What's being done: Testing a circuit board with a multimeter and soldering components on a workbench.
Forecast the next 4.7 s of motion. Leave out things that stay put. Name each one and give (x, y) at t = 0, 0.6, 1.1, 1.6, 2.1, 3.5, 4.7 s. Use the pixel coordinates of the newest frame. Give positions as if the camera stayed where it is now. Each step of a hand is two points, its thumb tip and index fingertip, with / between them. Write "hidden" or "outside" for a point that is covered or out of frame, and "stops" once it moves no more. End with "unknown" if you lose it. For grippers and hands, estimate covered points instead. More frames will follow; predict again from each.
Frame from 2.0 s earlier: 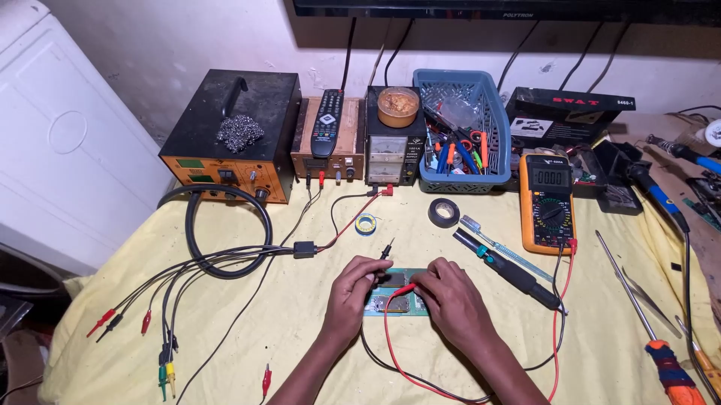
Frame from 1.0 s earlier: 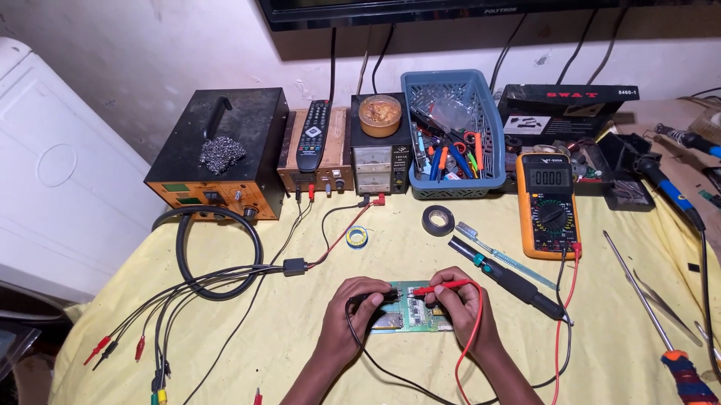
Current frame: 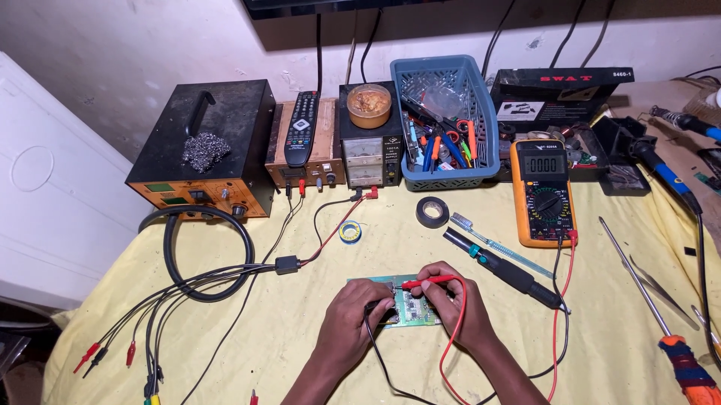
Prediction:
green circuit board: (397, 303) (397, 303) (403, 302) (409, 302) (420, 291) (417, 270) (420, 275)
red multimeter probe: (426, 281) (429, 279) (403, 281) (455, 251) (482, 250) (497, 268) (508, 280)
black multimeter probe: (377, 300) (376, 302) (386, 308) (444, 259) (469, 252) (494, 247) (501, 253)
left hand: (390, 301)/(392, 300) (388, 303)/(392, 297) (401, 325)/(399, 279) (385, 294)/(387, 284) (385, 299)/(383, 282) (384, 267)/(369, 238) (381, 265)/(368, 238)
right hand: (423, 282)/(416, 284) (424, 280)/(412, 276) (400, 303)/(396, 286) (451, 265)/(441, 253) (473, 257)/(466, 253) (484, 255)/(475, 260) (491, 261)/(476, 263)

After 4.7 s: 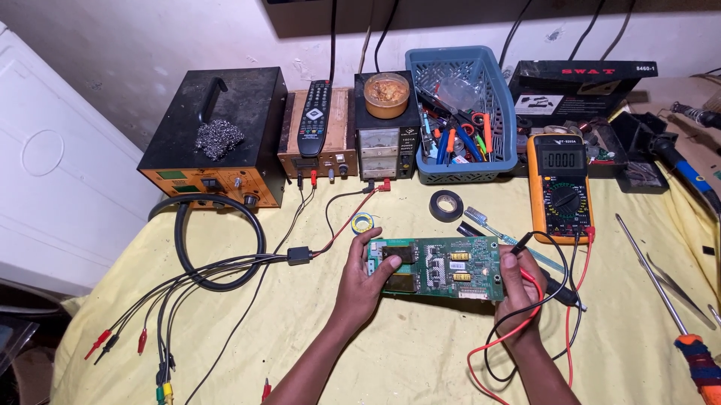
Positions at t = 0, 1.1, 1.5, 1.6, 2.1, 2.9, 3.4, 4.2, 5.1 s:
red multimeter probe: (525, 275) (519, 273) (518, 273) (520, 274) (517, 271) (510, 262) (515, 273) (516, 271) (505, 255)
black multimeter probe: (518, 247) (510, 246) (510, 248) (510, 248) (510, 245) (504, 238) (509, 249) (508, 247) (494, 234)
left hand: (396, 257)/(382, 230) (378, 259)/(377, 229) (375, 259)/(376, 229) (376, 258)/(376, 228) (376, 257)/(376, 228) (375, 254)/(377, 227) (372, 254)/(376, 227) (372, 252)/(375, 225) (370, 261)/(368, 231)
right hand: (508, 256)/(491, 257) (501, 254)/(490, 265) (500, 257)/(491, 269) (500, 258)/(489, 268) (501, 254)/(489, 265) (492, 246)/(497, 274) (498, 258)/(492, 273) (498, 255)/(489, 266) (485, 243)/(481, 247)

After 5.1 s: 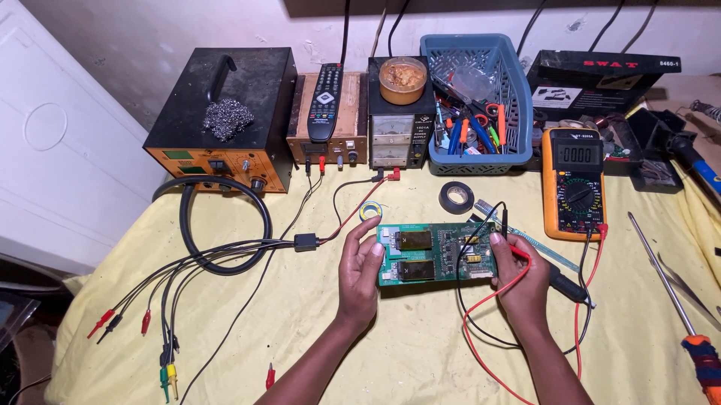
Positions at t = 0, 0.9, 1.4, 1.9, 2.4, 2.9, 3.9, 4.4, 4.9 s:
black multimeter probe: (505, 228) (521, 228) (518, 228) (516, 226) (516, 227) (516, 227) (504, 237) (508, 238) (512, 233)
left hand: (379, 250)/(377, 219) (379, 242)/(384, 220) (381, 243)/(377, 215) (391, 247)/(374, 211) (385, 247)/(376, 214) (383, 244)/(374, 213) (372, 241)/(366, 211) (370, 241)/(364, 211) (378, 242)/(381, 216)
right hand: (495, 237)/(490, 241) (510, 235)/(500, 240) (509, 235)/(500, 241) (506, 235)/(498, 241) (504, 236)/(497, 242) (503, 237)/(496, 242) (496, 244)/(487, 255) (499, 243)/(490, 256) (501, 241)/(492, 253)

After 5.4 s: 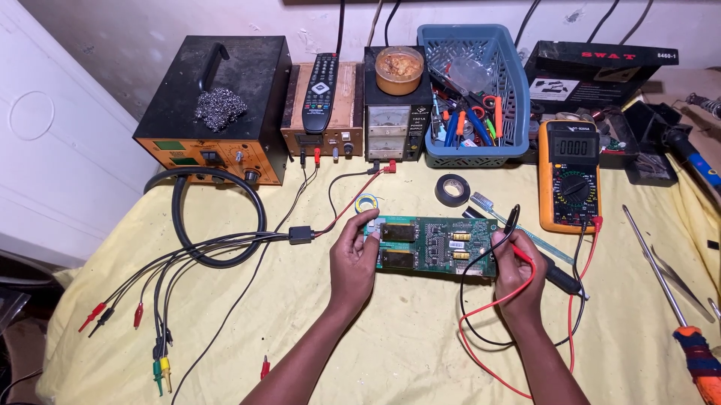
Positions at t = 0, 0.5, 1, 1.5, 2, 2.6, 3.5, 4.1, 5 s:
green circuit board: (434, 245) (430, 244) (432, 256) (419, 255) (417, 260) (422, 261) (422, 262) (421, 262) (403, 240)
red multimeter probe: (518, 251) (511, 247) (515, 254) (508, 256) (501, 256) (502, 253) (503, 252) (502, 253) (530, 232)
black multimeter probe: (510, 225) (502, 225) (502, 232) (499, 238) (492, 239) (497, 237) (499, 238) (497, 239) (537, 234)
left hand: (376, 233)/(380, 206) (389, 239)/(377, 208) (411, 262)/(399, 227) (382, 237)/(364, 207) (387, 236)/(370, 212) (389, 240)/(370, 215) (388, 241)/(369, 216) (389, 240)/(369, 214) (368, 225)/(346, 204)
right hand: (499, 237)/(490, 251) (488, 233)/(482, 243) (494, 238)/(485, 253) (486, 245)/(478, 260) (483, 248)/(473, 254) (488, 247)/(477, 251) (487, 246)/(475, 251) (486, 247)/(476, 252) (527, 230)/(515, 224)

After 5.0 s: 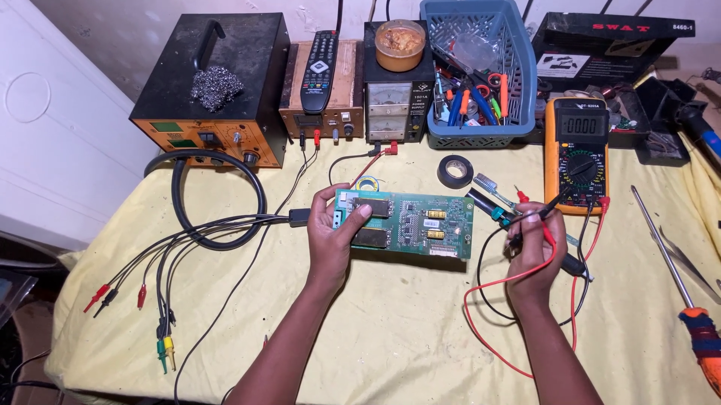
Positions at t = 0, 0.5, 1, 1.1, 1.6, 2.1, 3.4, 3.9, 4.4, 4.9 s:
green circuit board: (403, 223) (398, 219) (404, 225) (404, 226) (406, 228) (408, 231) (393, 240) (394, 250) (395, 254) (394, 259)
red multimeter probe: (534, 214) (527, 210) (534, 204) (535, 204) (524, 208) (505, 212) (529, 210) stops
black multimeter probe: (541, 216) (528, 214) (526, 219) (527, 219) (528, 223) (522, 225) (518, 216) stops
left hand: (367, 208)/(346, 187) (360, 205)/(338, 185) (370, 208)/(348, 186) (371, 209)/(349, 186) (374, 210)/(351, 187) (376, 213)/(354, 189) (378, 217)/(370, 192) (393, 224)/(395, 207) (396, 231)/(399, 211) (401, 238)/(406, 221)
right hand: (531, 212)/(519, 206) (525, 215)/(531, 190) (520, 219)/(527, 190) (519, 217)/(529, 191) (525, 220)/(526, 195) (512, 214)/(504, 201) (495, 232)/(478, 222) outside outside outside

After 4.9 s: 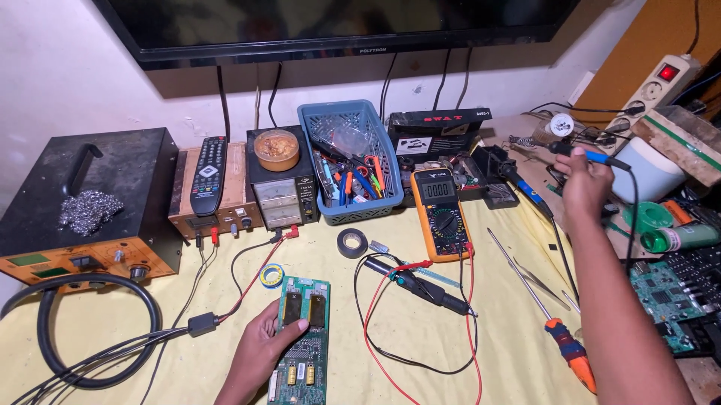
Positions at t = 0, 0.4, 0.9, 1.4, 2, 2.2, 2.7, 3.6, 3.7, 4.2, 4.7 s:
green circuit board: (301, 347) (300, 354) (301, 357) (302, 357) (308, 359) (303, 363) stops
blue-handled soldering iron: (581, 154) (515, 232) (430, 306) (428, 311) (423, 320) (422, 321) (416, 319) (338, 334) (338, 335) (345, 334) (389, 350)
blue and yellow solder wire spool: (272, 275) (272, 275) (272, 275) (272, 275) (272, 275) (272, 275) (276, 272) (306, 353) (308, 352) (308, 353) (261, 346)
left hand: (307, 321)/(312, 302) (311, 328)/(315, 306) (311, 334)/(290, 291) (311, 335)/(291, 298) (308, 336)/(298, 309) (300, 323)/(292, 301) (287, 277)/(277, 251) (316, 351)/(321, 329) (321, 357)/(317, 326) (317, 365)/(317, 326) (284, 334)/(286, 342)
right hand: (577, 150)/(575, 147) (512, 229)/(514, 218) (443, 300)/(423, 284) (431, 320)/(430, 285) (426, 323)/(424, 289) (427, 320)/(422, 290) (423, 321)/(417, 290) (324, 345)/(336, 324) (329, 343)/(340, 326) (340, 329)/(347, 323) (402, 343)/(380, 320)

